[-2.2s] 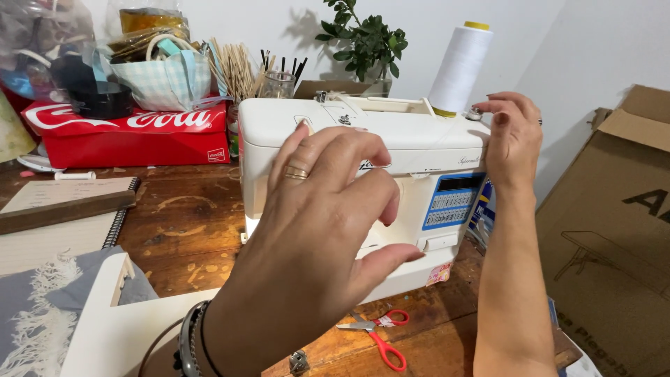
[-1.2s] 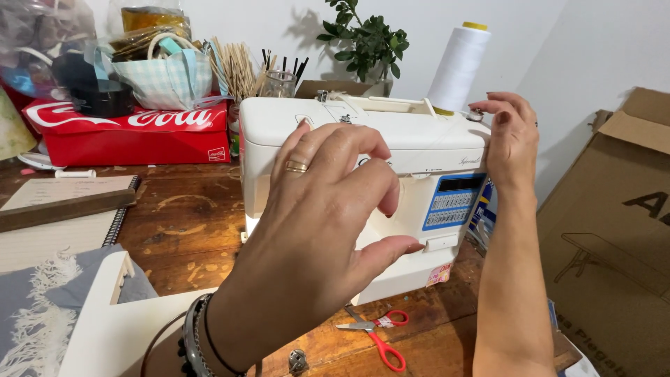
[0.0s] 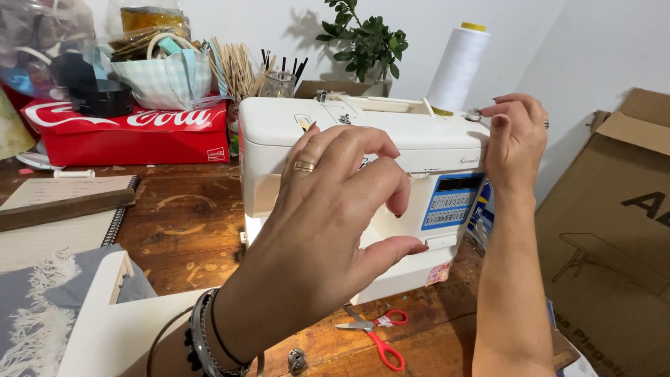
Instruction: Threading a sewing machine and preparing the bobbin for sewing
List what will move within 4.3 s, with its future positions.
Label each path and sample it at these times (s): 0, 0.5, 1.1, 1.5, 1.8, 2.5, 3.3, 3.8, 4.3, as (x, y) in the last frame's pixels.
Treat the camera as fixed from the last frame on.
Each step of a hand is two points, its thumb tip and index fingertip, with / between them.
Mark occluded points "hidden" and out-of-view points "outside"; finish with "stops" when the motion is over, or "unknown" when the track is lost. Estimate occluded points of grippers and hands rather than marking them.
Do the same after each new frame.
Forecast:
left hand: (417, 243)/(387, 217) (413, 236)/(380, 205) (429, 259)/(414, 208) (423, 251)/(405, 203) (423, 252)/(404, 200) (423, 259)/(411, 199) (423, 259)/(415, 196) (419, 257)/(410, 200) (372, 181)/(377, 125)
right hand: (505, 116)/(484, 116) (506, 120)/(476, 118) (507, 117)/(481, 112) (505, 119)/(473, 108) (503, 119)/(468, 109) (503, 123)/(470, 111) (503, 122)/(471, 110) (507, 121)/(477, 112) (511, 122)/(478, 112)

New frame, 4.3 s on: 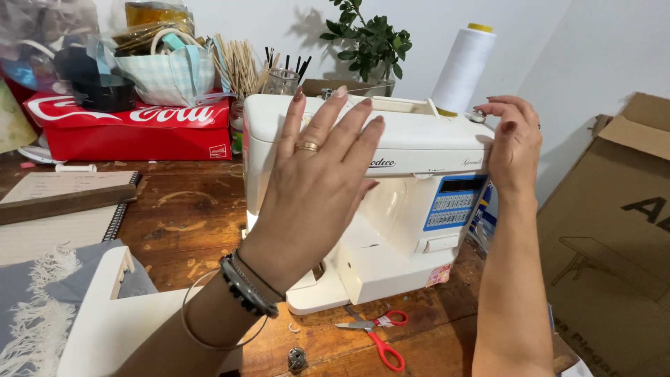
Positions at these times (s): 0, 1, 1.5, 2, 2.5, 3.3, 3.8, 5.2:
small metal bobbin: (477, 116) (507, 101) (589, 14) hidden outside (486, 109) (456, 107) (453, 111)
white thread strand: hidden (434, 108) (503, 52) (518, 157) (484, 199) (385, 123) (383, 95) (253, 77)
left hand: (373, 180)/(379, 124) (407, 125)/(386, 124) (377, 124)/(388, 138) (530, 232)/(521, 137) (413, 276)/(409, 302) (318, 191)/(383, 224) (210, 101)/(316, 135) (146, 84)/(233, 143)
right hand: (513, 122)/(480, 112) (476, 113)/(474, 113) (548, 39)/(540, 35) (536, 165)/(541, 139) (545, 174)/(555, 152) (490, 109)/(482, 106) (480, 105)/(468, 106) (479, 132)/(491, 127)

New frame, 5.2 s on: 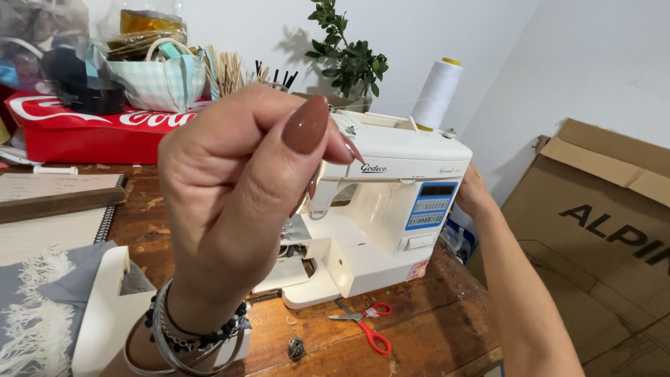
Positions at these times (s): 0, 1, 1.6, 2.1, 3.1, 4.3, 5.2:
white thread strand: (377, 111) (400, 116) hidden hidden hidden (444, 186) (436, 195)
left hand: (315, 113)/(341, 153) (352, 133)/(368, 169) (369, 140)/(381, 177) (388, 150)/(396, 185) (416, 178)/(408, 203) (418, 218)/(392, 247) (408, 243)/(385, 261)
right hand: (457, 148)/(465, 145) (463, 206)/(462, 197) (472, 215)/(469, 205) (472, 220)/(468, 210) (506, 126)/(474, 129) (474, 127)/(455, 133) (475, 126)/(452, 132)

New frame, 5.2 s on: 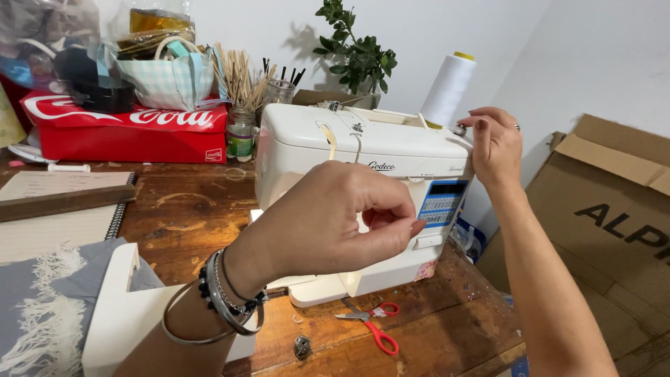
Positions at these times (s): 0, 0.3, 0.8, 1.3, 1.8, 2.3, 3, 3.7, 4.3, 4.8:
left hand: (410, 228)/(387, 246) (409, 228)/(389, 243) (414, 230)/(399, 244) (414, 233)/(402, 248) (419, 237)/(400, 250) (414, 234)/(391, 252) (419, 235)/(405, 252) (417, 237)/(403, 254) (412, 232)/(402, 247) (413, 234)/(402, 249)

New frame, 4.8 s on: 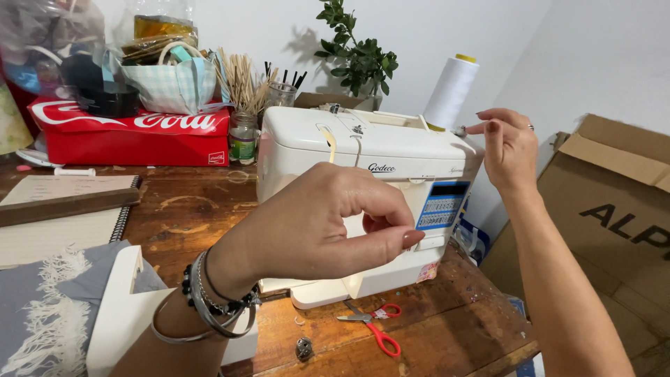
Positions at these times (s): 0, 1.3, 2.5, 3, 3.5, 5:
white thread strand: (429, 192) (431, 191) (434, 176) (432, 171) (431, 177) (429, 186)
left hand: (410, 237)/(400, 252) (414, 237)/(403, 253) (420, 208)/(410, 223) (406, 199)/(425, 202) (411, 208)/(414, 221) (409, 224)/(406, 231)

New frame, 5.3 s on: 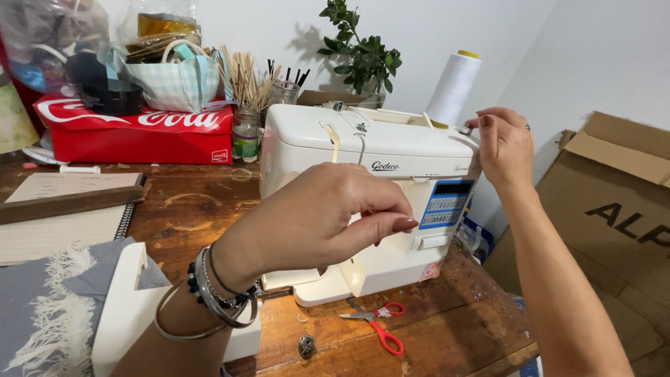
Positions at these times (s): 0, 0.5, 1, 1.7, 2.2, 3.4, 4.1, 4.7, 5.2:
white thread strand: (429, 183) (429, 185) (428, 186) (429, 184) (431, 183) (430, 183) (432, 176) (430, 166) (428, 158)
left hand: (410, 222)/(404, 231) (408, 224)/(407, 233) (410, 228)/(407, 235) (408, 224)/(408, 235) (409, 223)/(407, 232) (407, 223)/(408, 232) (407, 209)/(402, 222) (395, 195)/(412, 199) (386, 172)/(402, 177)

